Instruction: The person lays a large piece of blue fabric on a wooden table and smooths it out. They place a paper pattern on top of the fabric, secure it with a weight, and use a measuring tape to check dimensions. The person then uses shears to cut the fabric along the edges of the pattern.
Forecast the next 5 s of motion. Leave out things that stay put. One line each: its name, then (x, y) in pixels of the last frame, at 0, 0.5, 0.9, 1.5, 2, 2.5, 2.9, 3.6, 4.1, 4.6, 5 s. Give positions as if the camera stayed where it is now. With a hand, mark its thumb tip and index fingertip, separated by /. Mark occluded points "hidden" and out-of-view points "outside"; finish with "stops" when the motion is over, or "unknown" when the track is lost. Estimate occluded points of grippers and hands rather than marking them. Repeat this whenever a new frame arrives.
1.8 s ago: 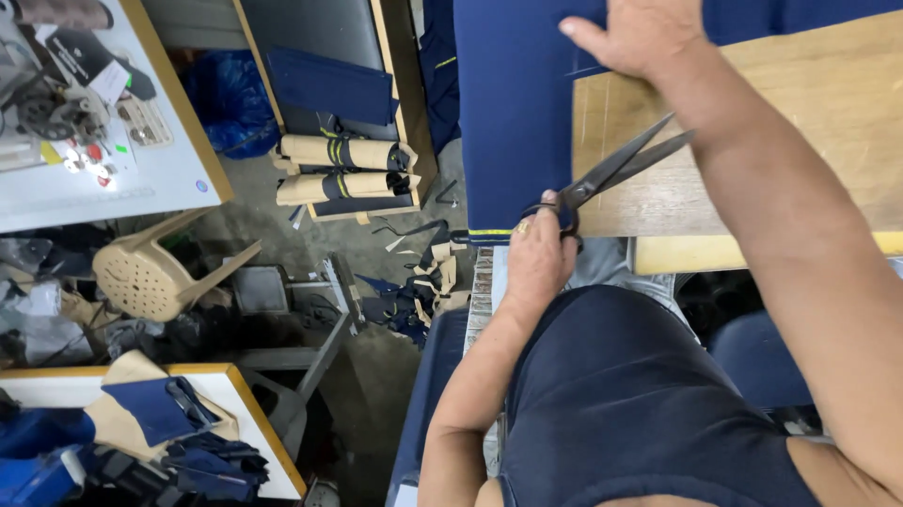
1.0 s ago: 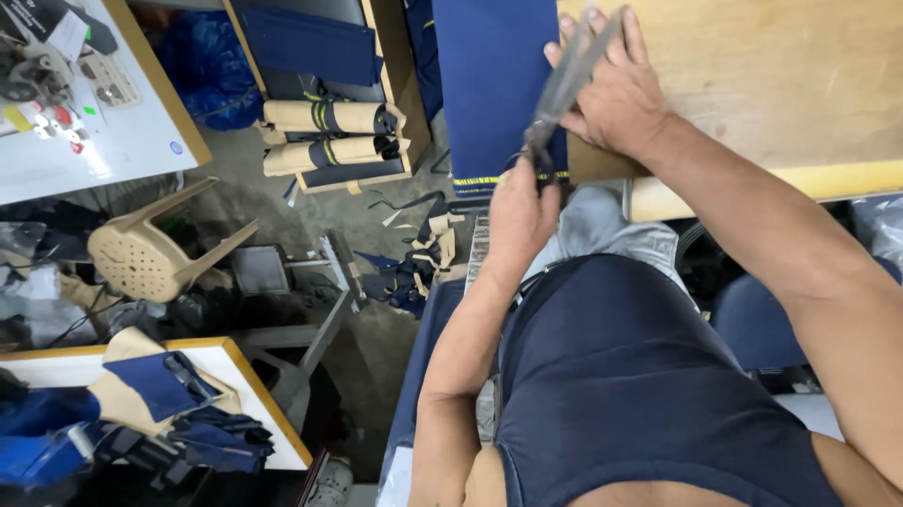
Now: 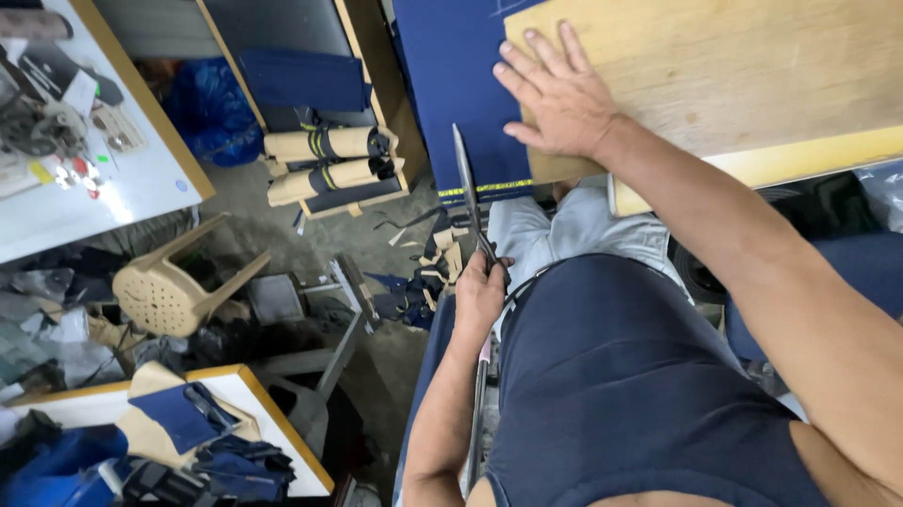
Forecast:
large metal shears: (471, 208) (467, 201) (466, 201) (446, 165) (565, 75) (817, 40) (823, 18) (854, 32) stops
left hand: (498, 264)/(504, 264) (496, 260)/(491, 266) (490, 261)/(496, 263) (472, 223)/(472, 226) (546, 170)/(542, 164) (506, 45)/outside (500, 58)/outside stops
right hand: (501, 129)/(493, 63) (496, 124)/(485, 58) (497, 127)/(487, 61) (481, 132)/(473, 66) (567, 67)/(556, 56) (811, 19)/outside outside outside outside outside outside

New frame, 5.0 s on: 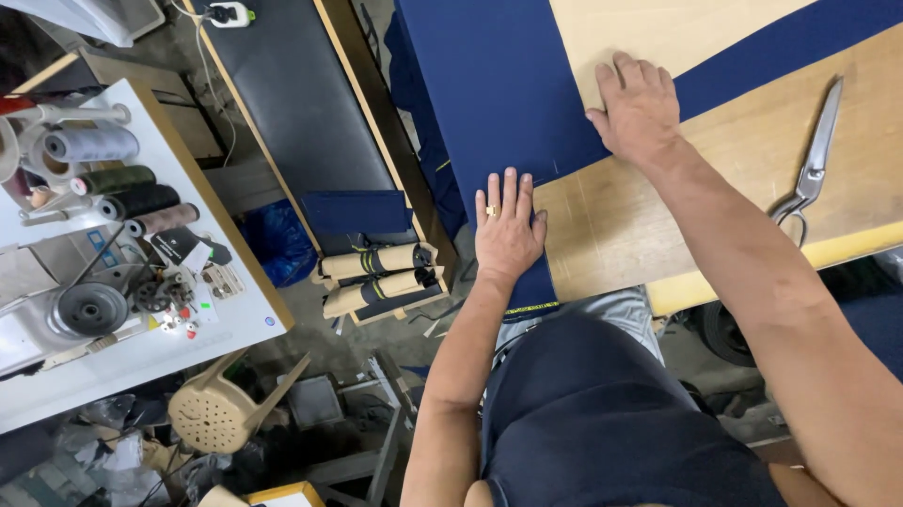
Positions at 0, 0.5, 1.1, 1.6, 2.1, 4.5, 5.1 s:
left hand: (543, 214)/(527, 175) (537, 240)/(526, 203) (533, 242)/(525, 203) (531, 236)/(521, 199) (535, 233)/(522, 198) outside (817, 230)/(809, 216)
right hand: (589, 113)/(603, 66) (587, 114)/(600, 64) (582, 117)/(596, 67) (574, 109)/(586, 59) (581, 99)/(592, 55) unknown

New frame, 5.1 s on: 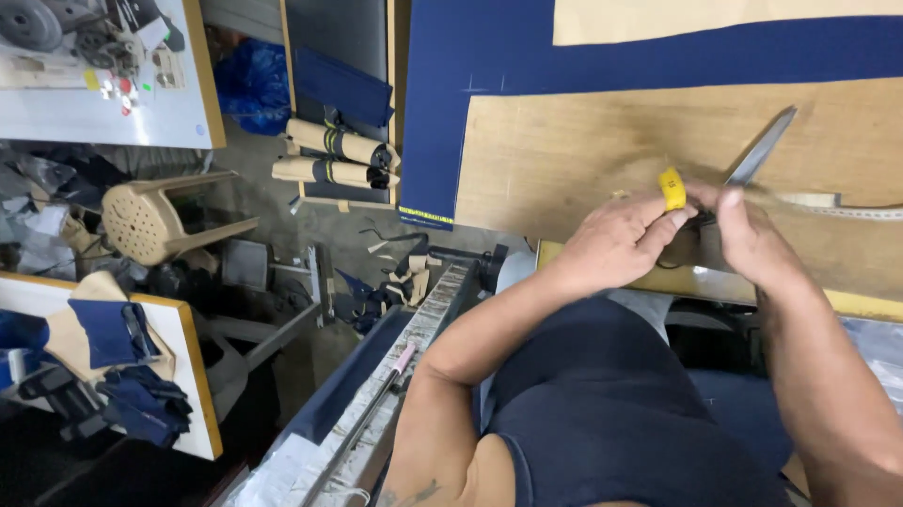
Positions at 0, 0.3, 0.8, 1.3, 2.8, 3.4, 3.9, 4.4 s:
yellow and white measuring tape: (748, 197) (638, 226) (510, 201) (444, 156) (450, 106) (444, 106) (445, 109) (455, 163)
left hand: (678, 214)/(685, 207) (612, 235)/(608, 236) (503, 215)/(503, 227) (450, 168)/(456, 183) (452, 128)/(455, 144) (445, 127)/(443, 154) stops
right hand: (731, 187)/(670, 183) (649, 112)/(634, 109) outside outside outside outside outside (537, 52)/(547, 40)

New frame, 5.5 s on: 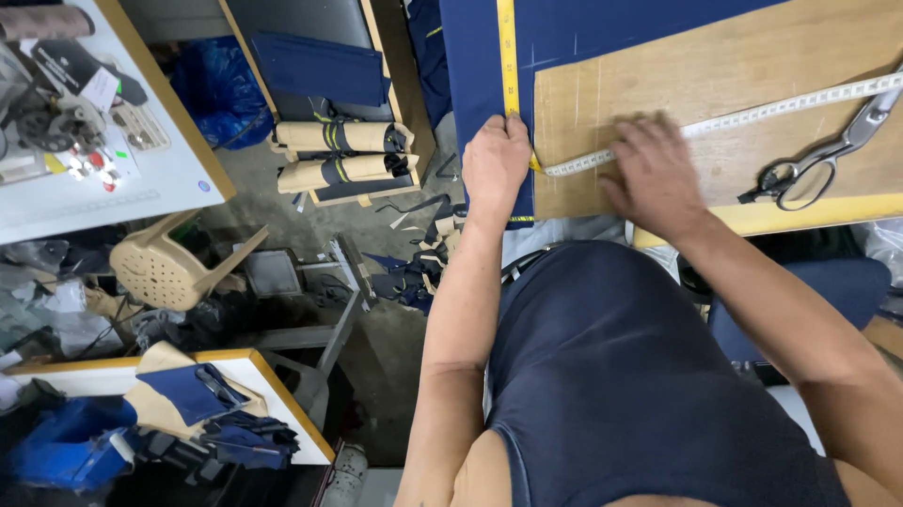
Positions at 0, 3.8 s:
yellow and white measuring tape: (539, 166) (852, 6)
left hand: (511, 119)/(513, 136) (563, 164)/(556, 135)
right hand: (592, 175)/(603, 140) outside

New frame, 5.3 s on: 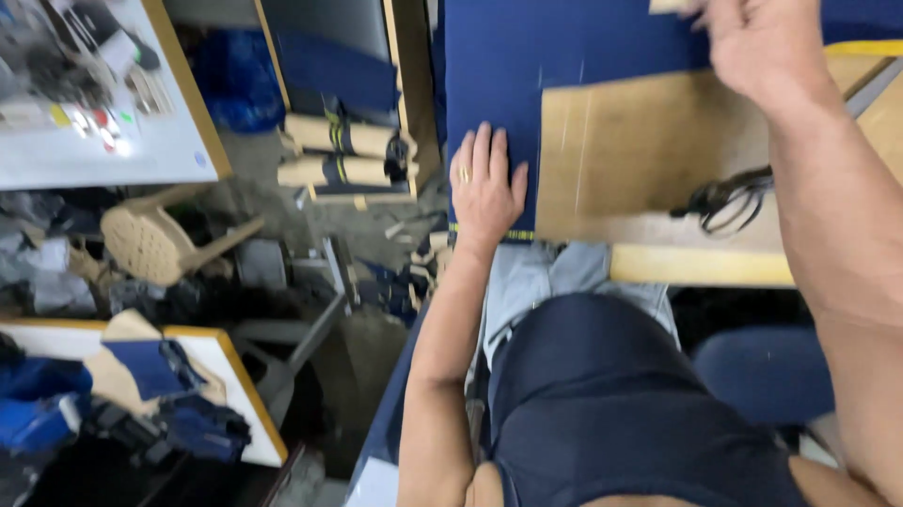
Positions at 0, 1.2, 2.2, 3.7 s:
large metal shears: (783, 166) (783, 166) (771, 174) (492, 127)
yellow and white measuring tape: (854, 49) (664, 186) (683, 223) (641, 141)
left hand: (522, 162)/(500, 133) (505, 204)/(497, 178) (730, 178)/(750, 164) (496, 185)/(472, 157)
right hand: (698, 15)/(660, 46) (553, 181)/(552, 171) (530, 217)/(538, 184) (520, 186)/(520, 165)

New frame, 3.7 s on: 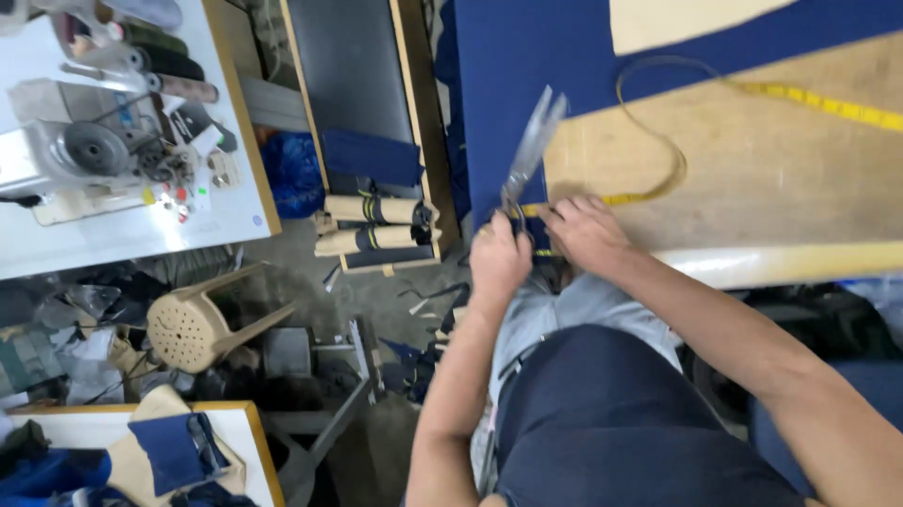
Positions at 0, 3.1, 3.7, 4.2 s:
large metal shears: (519, 176) (486, 306) (481, 306) (485, 298)
left hand: (525, 233)/(502, 211) (500, 365)/(504, 359) (496, 356)/(504, 341) (494, 347)/(500, 334)

